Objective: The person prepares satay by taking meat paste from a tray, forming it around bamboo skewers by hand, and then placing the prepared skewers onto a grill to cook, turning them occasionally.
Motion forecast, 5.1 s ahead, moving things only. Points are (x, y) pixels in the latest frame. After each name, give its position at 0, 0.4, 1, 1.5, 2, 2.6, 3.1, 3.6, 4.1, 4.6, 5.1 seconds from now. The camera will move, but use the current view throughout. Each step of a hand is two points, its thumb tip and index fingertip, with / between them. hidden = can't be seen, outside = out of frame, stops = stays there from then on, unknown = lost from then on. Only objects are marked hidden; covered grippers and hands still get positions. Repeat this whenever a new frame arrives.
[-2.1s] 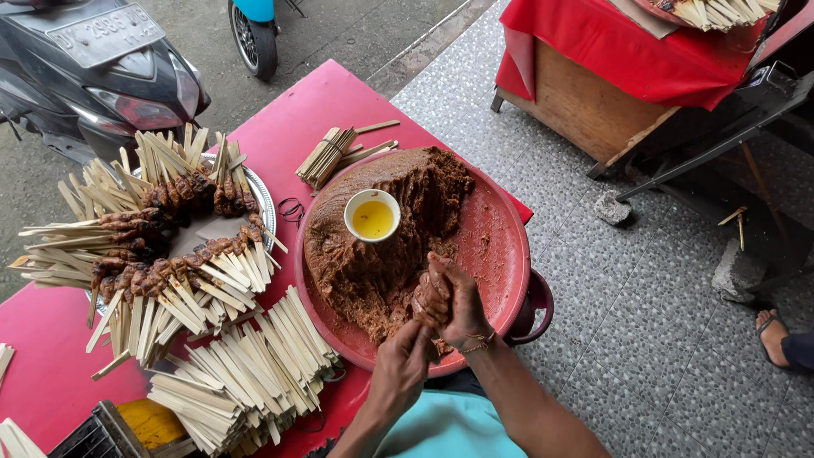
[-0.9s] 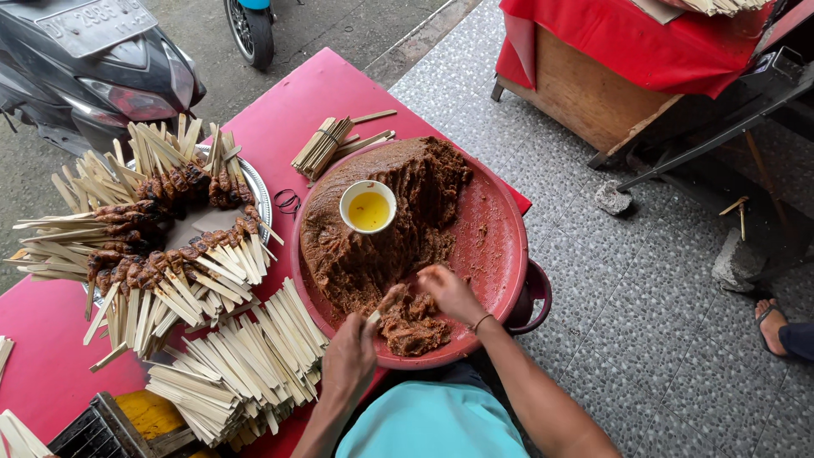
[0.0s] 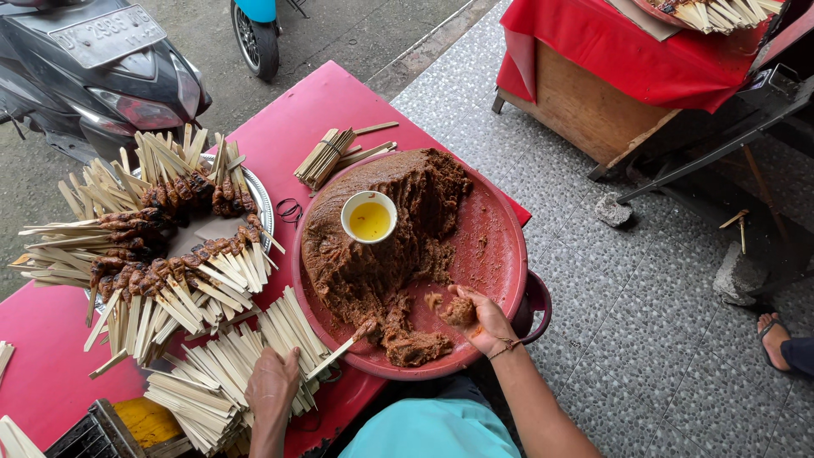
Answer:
raw satay skewer: hidden hidden hidden hidden (252, 331) (258, 328) (282, 323) (438, 325) (477, 343) (476, 344) (343, 320)
left hand: (298, 354)/(287, 374) (293, 360)/(291, 367) (294, 358)/(285, 359) (290, 355)/(281, 358) (259, 363)/(254, 352) (262, 359)/(261, 356) (287, 344)/(297, 341) (431, 341)/(429, 361) (462, 347)/(455, 368) (445, 355)/(443, 365) (318, 333)/(313, 345)
right hand: (461, 294)/(452, 295) (454, 295)/(442, 308) (425, 317)/(426, 312) (423, 319)/(427, 319) (426, 307)/(419, 308) (436, 295)/(424, 299) (474, 264)/(458, 260) (446, 276)/(457, 315) (495, 284)/(500, 324) (488, 291)/(491, 325) (407, 328)/(421, 295)

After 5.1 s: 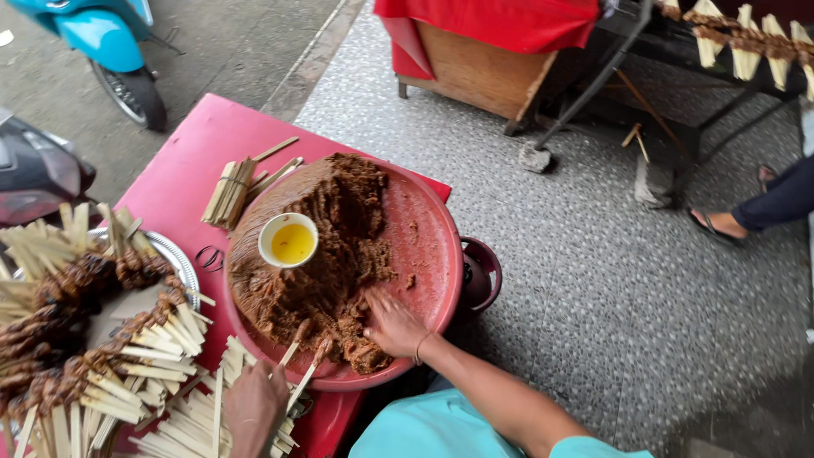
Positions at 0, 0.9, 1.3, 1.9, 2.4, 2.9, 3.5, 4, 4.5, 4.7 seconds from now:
raw satay skewer: (291, 350) (257, 363) stops
raw satay skewer: hidden (239, 386) (218, 387) (265, 339) (354, 330) (359, 329) (367, 325) (286, 372) (291, 367) (291, 367)
raw satay skewer: hidden hidden hidden (207, 417) (207, 417) (207, 417) (207, 417) (215, 404) (221, 395) (215, 396)
left hand: (277, 370)/(276, 384) (253, 408)/(256, 421) (238, 420)/(238, 420) (276, 371)/(285, 382) (368, 346)/(378, 364) (371, 340)/(378, 358) (371, 347)/(376, 357) (270, 367)/(263, 386) (234, 427)/(228, 430) (228, 428)/(225, 434)
right hand: (365, 332)/(370, 297) (377, 303)/(374, 318) (399, 285)/(395, 302) (375, 280)/(360, 271) (347, 266)/(378, 305) (350, 267)/(373, 299) (363, 277)/(381, 298) (360, 346)/(350, 317) (377, 319)/(372, 324) (393, 292)/(386, 287)

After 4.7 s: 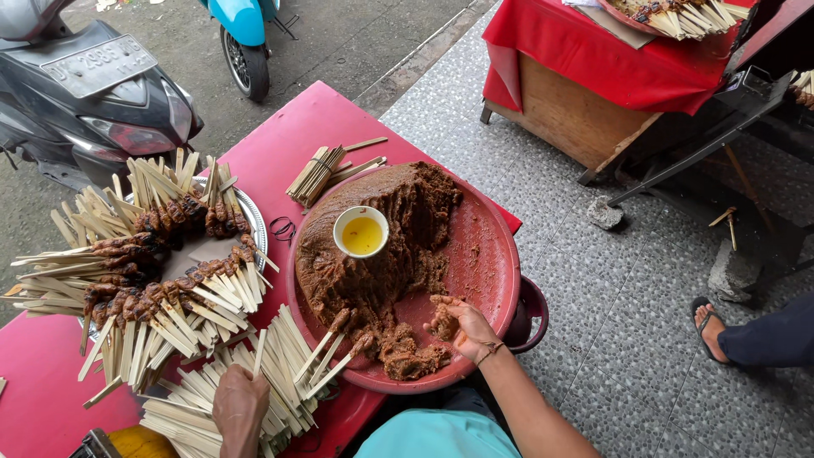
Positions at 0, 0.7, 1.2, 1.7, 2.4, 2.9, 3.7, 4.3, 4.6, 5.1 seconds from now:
raw satay skewer: (341, 364) (341, 364) (341, 364) (341, 364) (341, 364) (341, 364) (341, 364) (341, 345) (307, 396) (346, 365)
raw satay skewer: (323, 343) (323, 343) (323, 343) (323, 343) (323, 343) (318, 322) (330, 326) (322, 345) (230, 415) (230, 387)
raw satay skewer: (331, 352) (331, 352) (331, 352) (331, 352) (331, 352) (336, 329) (341, 333) (342, 336) (262, 392) (250, 379)
raw satay skewer: (258, 355) (284, 323) (338, 318) (416, 334) (413, 327) (341, 340) hidden hidden hidden (337, 350)
left hand: (258, 389)/(254, 392) (285, 354)/(291, 348) (334, 352)/(341, 351) (411, 352)/(418, 372) (409, 349)/(414, 356) (325, 349)/(323, 348) (334, 351)/(338, 361) (309, 372)/(311, 363) (189, 444)/(190, 418) (178, 397)/(192, 387)
right hand: (442, 309)/(436, 302) (418, 316)/(411, 314) (420, 310)/(427, 309) (415, 275)/(431, 306) (420, 275)/(437, 307) (479, 275)/(476, 294) (451, 295)/(440, 306) (371, 296)/(353, 298) (300, 348)/(285, 353) (372, 314)/(363, 316)

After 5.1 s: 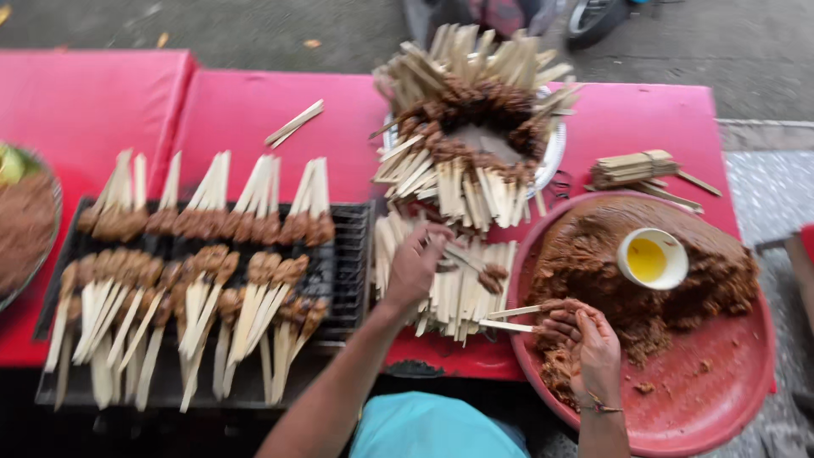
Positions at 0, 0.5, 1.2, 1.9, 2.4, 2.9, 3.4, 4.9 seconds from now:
raw satay skewer: (473, 267) (548, 298) stops
raw satay skewer: (473, 271) (548, 301) stops
bunch of grilled satay skewers: (265, 299) (265, 299) (257, 294) (254, 234) (269, 220) stops
bunch of grilled satay skewers: (203, 295) (203, 295) (203, 295) (203, 295) (203, 295) (207, 266) (217, 214) (215, 216)
left hand: (442, 239)/(449, 239) (489, 304)/(484, 285) (275, 368)/(280, 346) (235, 224)/(250, 232) (230, 238)/(252, 230) (201, 323)/(219, 306) (215, 166)/(226, 163) (261, 167)/(272, 166)
right hand: (581, 318)/(569, 310) (646, 390)/(632, 383) (515, 325)/(505, 322) (502, 355)/(491, 348) (516, 406)/(507, 402) (422, 424)/(418, 425) outside outside

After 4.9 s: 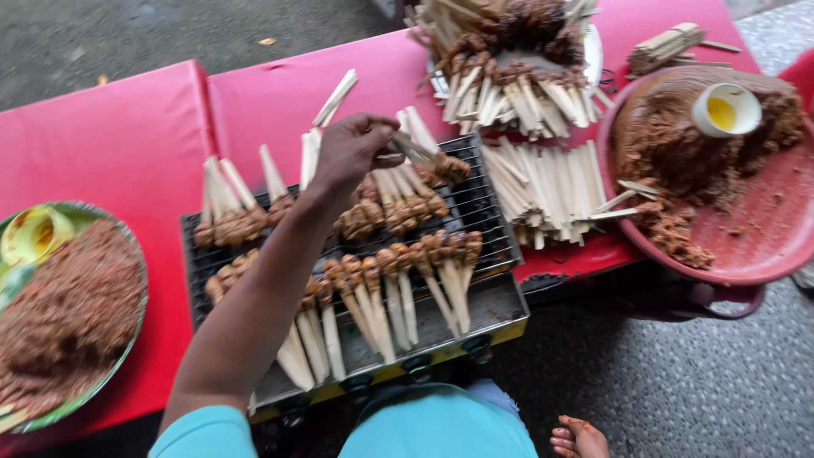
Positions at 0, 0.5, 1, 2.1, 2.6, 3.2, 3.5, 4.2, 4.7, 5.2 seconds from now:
browned satay skewers: (430, 158) (548, 76) hidden hidden hidden hidden hidden hidden hidden hidden
bunch of grilled satay skewers: (263, 288) (263, 288) (263, 288) (282, 284) (260, 243) (289, 228) stops
left hand: (395, 132)/(402, 130) (570, 80)/(578, 82) (533, 186)/(535, 171) (291, 364)/(309, 341) (246, 240)/(266, 234) (253, 201)/(254, 190) (322, 312)/(318, 312) (335, 349)/(325, 354) (348, 345)/(348, 351) (341, 349)/(339, 341)

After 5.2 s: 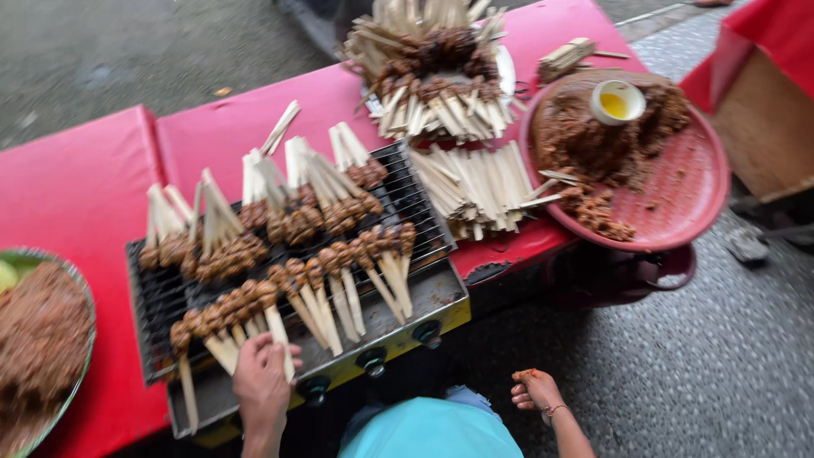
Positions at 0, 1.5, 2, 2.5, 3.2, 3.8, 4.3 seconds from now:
single grilled satay skewer: (276, 324) (528, 128) (513, 70) (545, 43) hidden hidden hidden
small bunch of browned satay skewers: (232, 326) (232, 326) (232, 326) (232, 326) (232, 326) (248, 324) (240, 327)
left hand: (278, 351)/(278, 345) (518, 154)/(514, 148) (529, 81)/(520, 83) (558, 145)/(556, 146) (291, 351)/(256, 361) (278, 368)/(256, 368) (272, 368)/(278, 361)

